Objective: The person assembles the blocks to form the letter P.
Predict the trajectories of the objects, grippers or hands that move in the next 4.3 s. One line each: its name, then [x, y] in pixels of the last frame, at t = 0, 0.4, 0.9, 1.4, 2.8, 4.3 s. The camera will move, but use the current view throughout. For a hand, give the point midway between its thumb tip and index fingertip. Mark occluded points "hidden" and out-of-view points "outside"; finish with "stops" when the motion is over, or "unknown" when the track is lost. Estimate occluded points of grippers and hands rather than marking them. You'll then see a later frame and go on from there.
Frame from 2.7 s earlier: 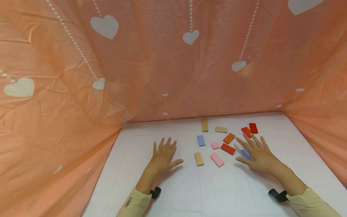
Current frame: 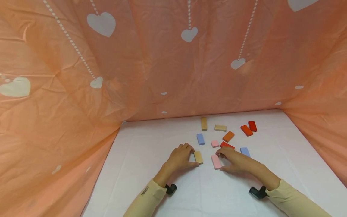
long pink block: [216, 162] [212, 170] [207, 181] [203, 187] stops
tan wooden block: [198, 157] [198, 159] [198, 162] [199, 166] [201, 170] [201, 170]
left hand: [194, 159] [193, 160] [194, 164] [195, 167] [196, 169] [196, 175]
right hand: [216, 163] [213, 171] [207, 182] [204, 189] [203, 189] [204, 155]

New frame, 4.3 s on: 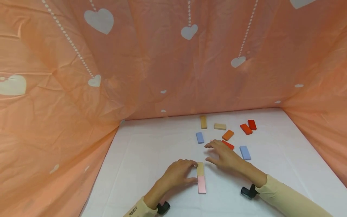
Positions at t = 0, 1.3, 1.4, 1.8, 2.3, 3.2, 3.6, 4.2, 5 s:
light blue block: [200, 137] [200, 138] [200, 138] [200, 139] [199, 144] [200, 154] stops
right hand: [204, 154] [199, 137] [199, 137] [200, 140] [199, 144] [200, 154] stops

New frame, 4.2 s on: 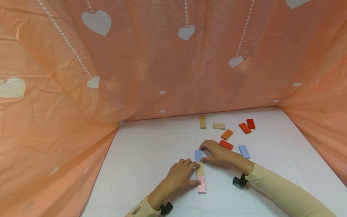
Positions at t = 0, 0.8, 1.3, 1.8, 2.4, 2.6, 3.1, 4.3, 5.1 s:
red block: [227, 145] [227, 145] [227, 145] [227, 145] [226, 145] [226, 146] [225, 147] [218, 146] [207, 142]
right hand: [198, 156] [198, 156] [205, 151] [217, 148] [223, 147] [222, 147] [223, 147] [217, 148] [206, 144]

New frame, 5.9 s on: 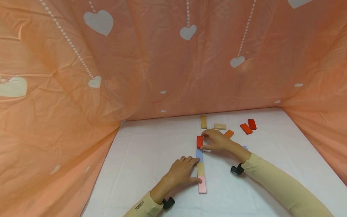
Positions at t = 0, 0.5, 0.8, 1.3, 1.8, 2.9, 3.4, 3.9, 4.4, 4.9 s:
left hand: [199, 171] [198, 171] [199, 171] [199, 171] [199, 170] [198, 162] stops
right hand: [199, 143] [198, 145] [198, 146] [198, 146] [198, 146] [200, 134] [202, 124] [202, 122] [202, 123] [202, 127]

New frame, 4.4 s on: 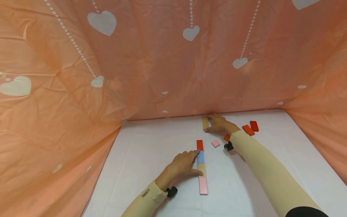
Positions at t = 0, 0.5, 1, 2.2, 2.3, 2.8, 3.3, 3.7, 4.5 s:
yellowish wooden block: [205, 123] [205, 126] [202, 129] [199, 132] stops
right hand: [203, 124] [204, 127] [200, 130] [197, 134] [197, 133] [198, 128] [211, 124] [219, 127] [220, 129]

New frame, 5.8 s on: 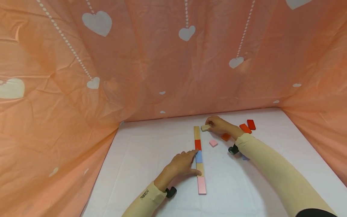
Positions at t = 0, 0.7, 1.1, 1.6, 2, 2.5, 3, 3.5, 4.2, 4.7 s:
orange block: [226, 137] [226, 137] [226, 137] [226, 137] [226, 137] [226, 137] [226, 135] [227, 135] [223, 132] [220, 128]
right hand: [205, 128] [203, 128] [203, 128] [203, 128] [205, 126] [217, 128] [224, 134] [225, 136] [222, 133] [219, 129]

